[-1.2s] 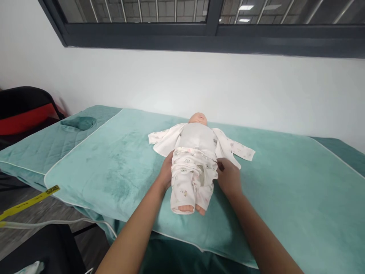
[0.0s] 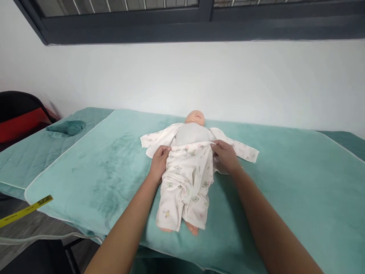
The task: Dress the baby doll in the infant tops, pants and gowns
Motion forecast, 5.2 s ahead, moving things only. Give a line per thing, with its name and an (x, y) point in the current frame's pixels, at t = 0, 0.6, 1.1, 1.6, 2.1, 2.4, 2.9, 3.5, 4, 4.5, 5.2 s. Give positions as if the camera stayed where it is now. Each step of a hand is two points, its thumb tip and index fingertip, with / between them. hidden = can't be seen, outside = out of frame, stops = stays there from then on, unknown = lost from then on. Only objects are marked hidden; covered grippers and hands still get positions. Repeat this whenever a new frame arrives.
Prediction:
white printed infant pants: (187, 182) (188, 183) (188, 177) (187, 172) (189, 176) (189, 174) (190, 172) (190, 173) (189, 173) (191, 174) (192, 175)
left hand: (172, 149)/(171, 154) (182, 145)/(178, 148) (180, 134)/(177, 136) (179, 127)/(178, 129) (176, 141)/(176, 138) (176, 150)/(178, 146) (175, 151)/(180, 145) (178, 148)/(182, 142) (177, 149)/(180, 142) (180, 142)/(179, 140) (179, 144)/(176, 141)
right hand: (211, 145)/(211, 151) (208, 144)/(206, 147) (207, 133)/(210, 139) (205, 131)/(206, 137) (208, 133)/(207, 130) (209, 132)/(206, 133) (210, 142)/(211, 145) (209, 151)/(206, 148) (208, 151)/(203, 147) (206, 144)/(207, 142) (205, 142)/(209, 140)

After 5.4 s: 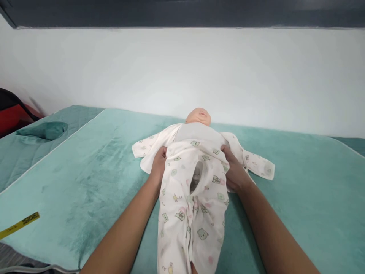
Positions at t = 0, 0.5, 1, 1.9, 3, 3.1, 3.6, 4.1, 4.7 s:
white printed infant pants: (193, 199) (192, 200) (191, 206) (190, 207) (194, 192) (193, 192) (192, 191) (198, 191) (201, 194)
left hand: (178, 155)/(175, 151) (176, 154)/(173, 149) (176, 154)/(177, 153) (179, 152)/(176, 156) (180, 131)/(179, 132) (180, 133)/(180, 132) (173, 149)/(177, 143) (179, 158)/(180, 155) (180, 158)/(178, 152)
right hand: (212, 158)/(215, 152) (210, 162)/(217, 160) (216, 157)/(216, 158) (208, 153)/(210, 155) (207, 134)/(209, 139) (207, 135)/(208, 137) (217, 154)/(214, 152) (212, 163)/(207, 157) (210, 165)/(207, 160)

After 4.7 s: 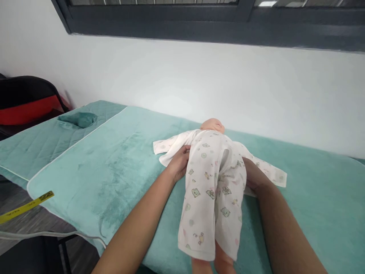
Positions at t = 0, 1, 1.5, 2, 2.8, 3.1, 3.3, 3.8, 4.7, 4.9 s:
left hand: (198, 155)/(195, 150) (195, 151)/(191, 154) (195, 147)/(192, 151) (195, 151)/(195, 148) (176, 238)/(181, 211) (188, 258)/(188, 222) (186, 252)/(188, 227) (185, 254)/(187, 231) (181, 255)/(183, 233) (187, 258)/(184, 234)
right hand: (225, 165)/(222, 161) (226, 160)/(223, 159) (225, 156)/(225, 158) (225, 162)/(223, 163) (206, 267)/(198, 251) (200, 247)/(195, 251) (197, 248)/(195, 255) (195, 248)/(194, 251) outside outside

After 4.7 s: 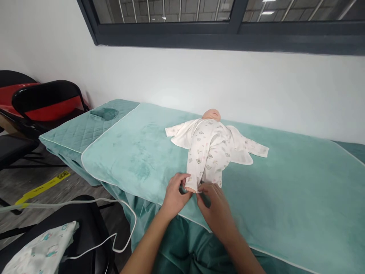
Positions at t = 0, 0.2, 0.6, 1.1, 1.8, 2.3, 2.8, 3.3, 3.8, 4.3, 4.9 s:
left hand: (190, 191)/(191, 178) (194, 191)/(192, 178) (200, 198)/(202, 182) (215, 198)/(219, 185) (209, 196)/(213, 198) (211, 205)/(212, 206) (181, 159)/(182, 157) (179, 161)/(183, 159) (179, 161)/(183, 160) (179, 162)/(183, 161) (185, 146)/(182, 139)
right hand: (200, 196)/(198, 194) (209, 197)/(207, 192) (215, 191)/(215, 186) (224, 196)/(222, 195) (226, 204)/(223, 204) (228, 186)/(226, 189) (225, 131)/(223, 131) (226, 132)/(225, 131) (204, 120)/(205, 123) (196, 123)/(199, 124) (226, 140)/(223, 135)

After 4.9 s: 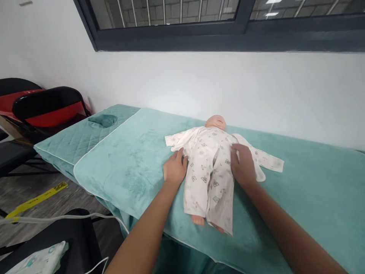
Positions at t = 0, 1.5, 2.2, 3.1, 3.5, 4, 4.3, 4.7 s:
left hand: (186, 158)/(183, 149) (177, 155)/(179, 150) (189, 162)/(194, 160) (191, 161)/(192, 159) (184, 160)/(188, 164) (179, 152)/(172, 147) stops
right hand: (233, 153)/(230, 146) (239, 187)/(236, 186) (219, 175)/(211, 168) (222, 178)/(215, 176) (236, 194)/(217, 189) (257, 177)/(263, 169) (252, 165)/(255, 168) (211, 158)/(210, 162)

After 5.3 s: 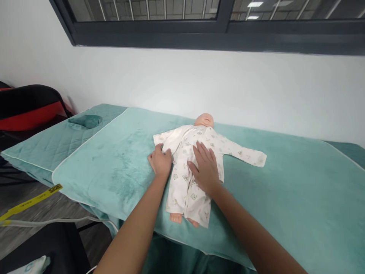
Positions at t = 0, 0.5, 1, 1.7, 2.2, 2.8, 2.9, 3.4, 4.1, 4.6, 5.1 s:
left hand: (168, 150)/(163, 145) (173, 142)/(174, 137) (197, 165)/(205, 166) (174, 164)/(180, 156) (174, 162)/(176, 161) (202, 125)/(206, 127) (204, 126)/(205, 129) (205, 126)/(206, 128) (205, 121)/(205, 122) (206, 120)/(206, 120) (204, 125)/(205, 120)
right hand: (190, 162)/(191, 147) (203, 142)/(201, 136) (185, 136)/(189, 131) (208, 129)/(209, 130) (211, 130)/(211, 131) (211, 129)/(212, 132) (212, 124)/(212, 128) (210, 123)/(209, 125) (207, 122)/(205, 122) (205, 126)/(202, 123) (203, 128)/(204, 123)

